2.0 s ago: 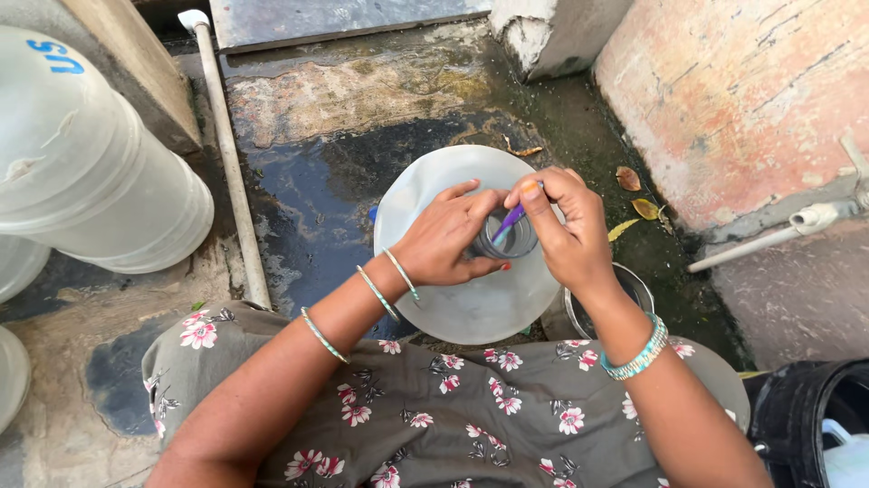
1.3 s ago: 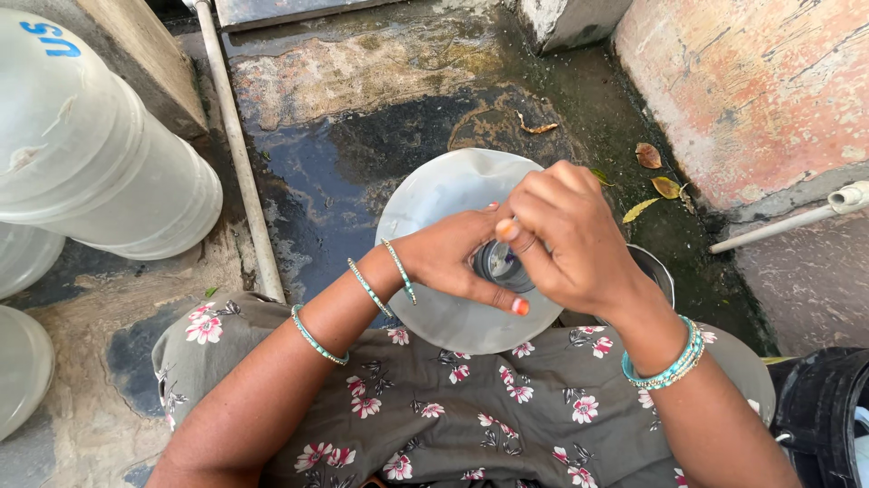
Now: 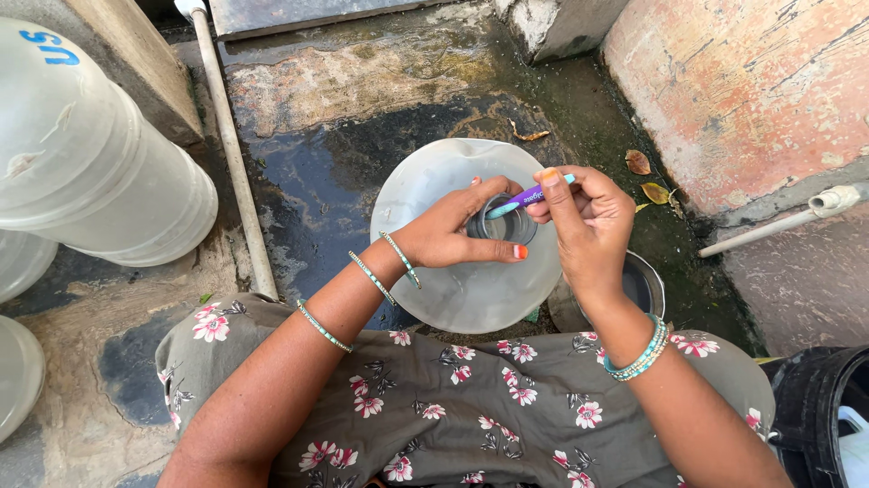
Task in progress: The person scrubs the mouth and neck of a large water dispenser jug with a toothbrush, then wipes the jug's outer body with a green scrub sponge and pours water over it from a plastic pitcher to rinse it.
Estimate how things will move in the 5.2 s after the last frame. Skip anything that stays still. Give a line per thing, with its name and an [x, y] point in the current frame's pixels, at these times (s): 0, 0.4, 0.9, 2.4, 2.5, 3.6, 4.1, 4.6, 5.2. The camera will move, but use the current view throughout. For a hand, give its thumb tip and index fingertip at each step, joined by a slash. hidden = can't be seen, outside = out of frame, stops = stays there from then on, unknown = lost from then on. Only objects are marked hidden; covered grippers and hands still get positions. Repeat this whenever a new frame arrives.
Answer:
large translucent water jug: [468, 236] [530, 231] [732, 240] [646, 283] [636, 273] [565, 321] [565, 321] [565, 321] [398, 239]
purple and teal toothbrush: [516, 203] [580, 202] [825, 236] [709, 272] [708, 249] [523, 212] [475, 222] [470, 216] [466, 211]
left hand: [522, 260]/[527, 207] [576, 257]/[576, 206] [784, 302]/[795, 223] [674, 330]/[698, 231] [673, 296]/[667, 204] unknown
right hand: [554, 179]/[544, 178] [630, 159]/[603, 172] [854, 191]/[815, 207] [725, 226]/[704, 240] [747, 197]/[708, 218] [516, 218]/[517, 218] [475, 215]/[487, 217] [438, 195]/[462, 197] [481, 181]/[471, 183]

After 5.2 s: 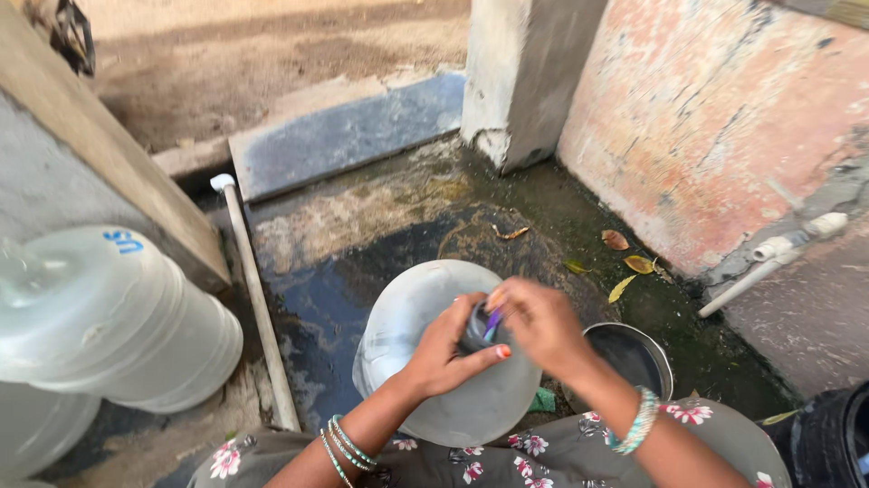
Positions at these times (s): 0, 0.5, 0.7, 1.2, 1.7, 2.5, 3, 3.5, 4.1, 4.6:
large translucent water jug: [449, 352] [430, 354] [429, 355] [420, 374] [410, 368] [424, 361] [444, 361] [431, 363] [410, 357] [402, 356]
purple and teal toothbrush: [492, 324] [487, 330] [481, 324] [457, 364] [460, 362] [473, 345] [478, 354] [518, 362] [437, 351] [439, 346]
left hand: [499, 357]/[485, 309] [497, 364]/[490, 314] [493, 360]/[484, 314] [481, 399]/[474, 360] [461, 374]/[461, 332] [472, 372]/[477, 328] [485, 373]/[493, 330] [462, 373]/[479, 333] [458, 366]/[435, 307] [447, 365]/[447, 306]
right hand: [498, 302]/[491, 304] [505, 310]/[492, 320] [502, 321]/[490, 317] [460, 356]/[460, 353] [473, 357]/[472, 350] [487, 330]/[483, 331] [482, 344]/[480, 344] [558, 350]/[543, 346] [439, 340]/[441, 340] [443, 335]/[444, 337]

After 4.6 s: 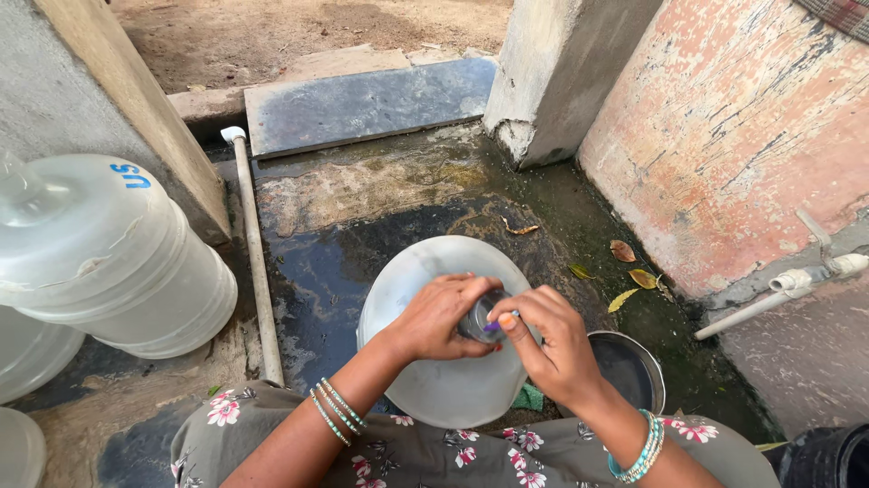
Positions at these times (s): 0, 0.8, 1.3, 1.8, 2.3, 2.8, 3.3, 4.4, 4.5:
purple and teal toothbrush: [494, 325] [516, 329] [516, 325] [506, 322] stops
left hand: [488, 347]/[495, 286] [521, 365]/[528, 310] [531, 371]/[537, 311] [528, 363]/[524, 310] [522, 359]/[512, 313] [517, 356]/[507, 315] [519, 358]/[510, 312] [525, 376]/[508, 324] [524, 375]/[507, 324]
right hand: [502, 315]/[498, 317] [522, 337]/[511, 328] [525, 301]/[519, 308] [515, 303]/[511, 308] stops

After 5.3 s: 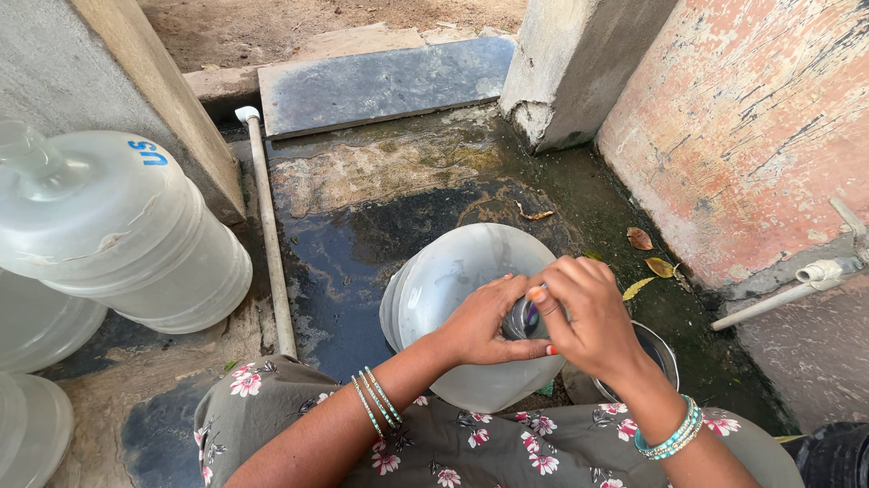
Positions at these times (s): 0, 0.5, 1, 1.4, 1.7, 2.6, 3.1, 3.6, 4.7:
large translucent water jug: [477, 317] [481, 315] [478, 311] [480, 314] [472, 315] [461, 316] [457, 317] [467, 319] [467, 319]
purple and teal toothbrush: [530, 313] [544, 295] [594, 300] [532, 308] [523, 309] [514, 306] [510, 307] [566, 311] [518, 313]
left hand: [547, 354]/[538, 299] [550, 345]/[538, 289] [544, 331]/[528, 282] [534, 340]/[530, 284] [522, 332]/[520, 266] [511, 324]/[507, 259] [506, 336]/[512, 270] [518, 337]/[518, 281] [529, 348]/[522, 284]
right hand: [533, 291]/[540, 294] [573, 273]/[555, 276] [678, 279]/[650, 277] [545, 293]/[535, 294] [538, 294]/[530, 296] [527, 292]/[522, 294] [522, 290]/[516, 295] [631, 293]/[607, 297] [529, 297]/[521, 301]

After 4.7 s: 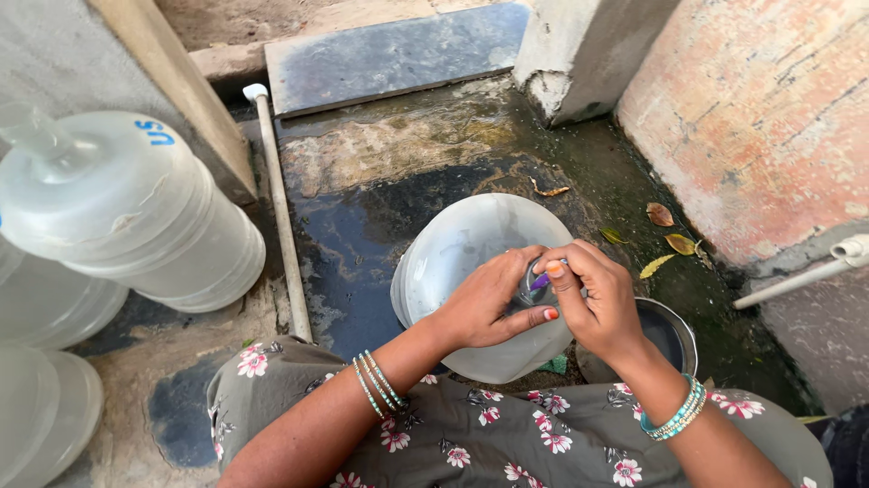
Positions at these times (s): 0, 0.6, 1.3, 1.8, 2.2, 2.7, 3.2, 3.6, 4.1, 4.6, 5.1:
large translucent water jug: [486, 287] [488, 289] [478, 287] [479, 285] [484, 284] [485, 283] [496, 284] [506, 292] [515, 296] [511, 279] [526, 296]
purple and teal toothbrush: [540, 281] [533, 280] [531, 277] [537, 270] [565, 288] [539, 277] [564, 287] [563, 295] [574, 295] [575, 253] [576, 284]
left hand: [551, 317]/[544, 251] [548, 322]/[550, 259] [541, 321]/[543, 254] [540, 307]/[538, 249] [545, 307]/[545, 246] [546, 320]/[545, 247] [530, 320]/[550, 245] [557, 336]/[573, 259] [568, 333]/[572, 265] [553, 294]/[556, 234] [562, 330]/[569, 279]
right hand: [552, 263]/[544, 268] [535, 269]/[536, 264] [538, 259]/[531, 262] [551, 250]/[541, 258] [593, 274]/[583, 274] [549, 257]/[542, 259] [589, 275]/[577, 274] [566, 277]/[566, 272] [580, 261]/[580, 269] [615, 230]/[591, 236] [579, 262]/[573, 272]

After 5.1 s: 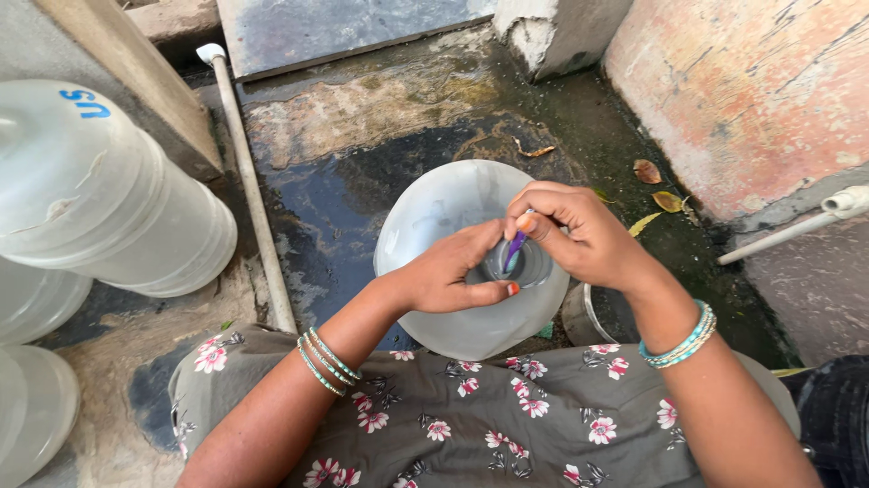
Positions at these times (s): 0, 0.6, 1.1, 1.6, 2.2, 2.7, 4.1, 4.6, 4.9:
large translucent water jug: [472, 259] [461, 254] [466, 261] [468, 258] [471, 261] [465, 259] [457, 260] stops
purple and teal toothbrush: [516, 244] [520, 241] [505, 254] [532, 248] [551, 264] [576, 271] [502, 254] stops
left hand: [508, 291]/[517, 239] [499, 282]/[507, 209] [505, 298]/[521, 227] [485, 294]/[514, 210] [493, 294]/[524, 225] [502, 291]/[515, 223] [495, 284]/[503, 224] [489, 260]/[500, 215] [476, 248]/[500, 219]
right hand: [516, 222]/[515, 232] [558, 207]/[540, 219] [511, 217]/[509, 227] [574, 220]/[558, 227] [594, 243]/[580, 250] [651, 255]/[613, 257] [506, 232]/[504, 239] stops

